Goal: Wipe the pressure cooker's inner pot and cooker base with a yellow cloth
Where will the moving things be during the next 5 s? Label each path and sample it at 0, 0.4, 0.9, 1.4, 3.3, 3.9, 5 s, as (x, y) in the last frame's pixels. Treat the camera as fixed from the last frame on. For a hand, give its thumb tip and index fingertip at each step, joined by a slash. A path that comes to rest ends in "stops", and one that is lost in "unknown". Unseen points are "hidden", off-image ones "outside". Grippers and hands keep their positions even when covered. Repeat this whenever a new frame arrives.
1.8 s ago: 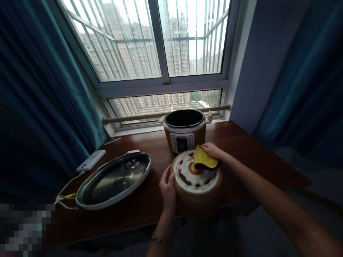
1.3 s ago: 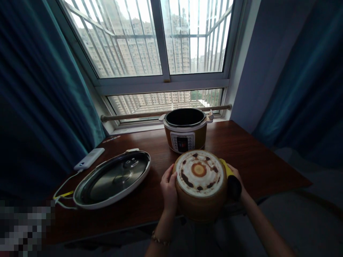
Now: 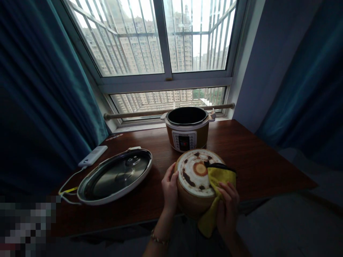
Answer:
yellow cloth with dark backing: (219, 189) (231, 177) (229, 204) (211, 197) (170, 171) (180, 157) (181, 208)
left hand: (177, 171)/(176, 164) (177, 171)/(176, 164) (176, 172)/(175, 165) (173, 183)/(167, 171) (178, 145)/(180, 144) (175, 160)/(180, 156) (194, 219)/(197, 212)
right hand: (221, 201)/(216, 190) (225, 161)/(221, 158) (233, 189)/(231, 183) (199, 216)/(195, 199) (218, 196)/(214, 185) (220, 191)/(215, 179) (220, 189)/(214, 179)

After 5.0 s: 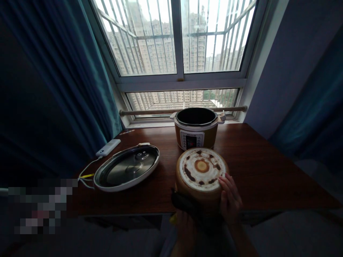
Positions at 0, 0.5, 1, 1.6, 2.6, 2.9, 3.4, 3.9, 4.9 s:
yellow cloth with dark backing: (184, 206) (175, 171) (180, 165) (183, 220) (235, 215) (228, 209) (232, 207) (246, 214) (244, 137)
golden inner pot with dark interior: (202, 180) (203, 179) (202, 180) (202, 180) (204, 180) (203, 179) (201, 181) (202, 192) (260, 169)
left hand: (196, 218)/(199, 212) (180, 163)/(184, 161) (179, 158)/(184, 154) (177, 197)/(179, 205) (177, 225)/(181, 213) (177, 219)/(183, 201) (184, 215)/(185, 207) (173, 199)/(174, 189) (250, 180)/(247, 187)
right hand: (224, 192)/(219, 181) (224, 192)/(219, 182) (223, 193)/(218, 182) (224, 193)/(219, 181) (232, 215)/(233, 201) (220, 220)/(228, 204) (225, 220)/(220, 215) (247, 225)/(239, 223) (245, 138)/(246, 136)

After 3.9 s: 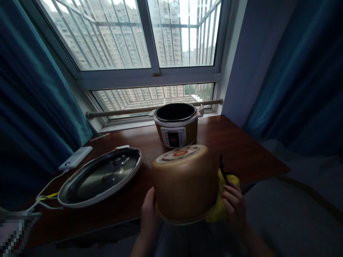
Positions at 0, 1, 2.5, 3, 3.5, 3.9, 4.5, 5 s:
yellow cloth with dark backing: (223, 194) (221, 127) (201, 110) (201, 112) (201, 114) (205, 117) (204, 118) (205, 120)
golden inner pot with dark interior: (185, 184) (232, 154) (220, 144) stops
gold and white pressure cooker base: (176, 126) (176, 126) (175, 125) (172, 131) (174, 136) (175, 137) (174, 144) (174, 148)
left hand: (159, 198)/(159, 188) (225, 165)/(224, 171) (149, 112)/(151, 116) (144, 123)/(144, 127) (143, 123)/(143, 128) (144, 123)/(144, 127) (138, 132)/(139, 134) (136, 137)/(137, 139)
right hand: (225, 203)/(218, 204) (221, 128)/(222, 127) (196, 109)/(196, 110) unknown

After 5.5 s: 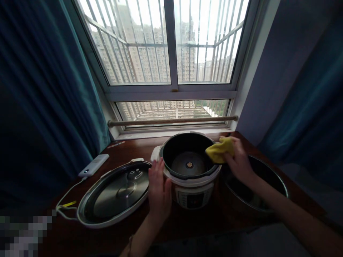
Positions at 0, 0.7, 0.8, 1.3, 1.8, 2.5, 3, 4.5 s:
yellow cloth with dark backing: (220, 151) (218, 166) (217, 163) (206, 142) (207, 145) (209, 149) (195, 177) (182, 181)
left hand: (169, 177)/(165, 161) (180, 187)/(181, 173) (180, 187)/(181, 173) (180, 186)/(181, 173) (179, 186)/(181, 173) (183, 185)/(181, 172) (183, 187)/(181, 172) (197, 194)/(189, 172)
right hand: (223, 151)/(223, 140) (221, 170)/(213, 161) (222, 167)/(215, 157) (212, 142)/(209, 141) unknown

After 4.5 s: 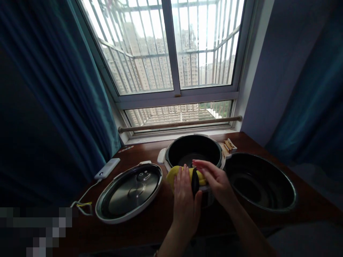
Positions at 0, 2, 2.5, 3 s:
yellow cloth with dark backing: (185, 178) (169, 150) (182, 137) hidden
left hand: (200, 190)/(191, 170) (175, 164)/(175, 163) (185, 149)/(185, 149) unknown
right hand: (202, 170)/(194, 162) (218, 168)/(212, 166) stops

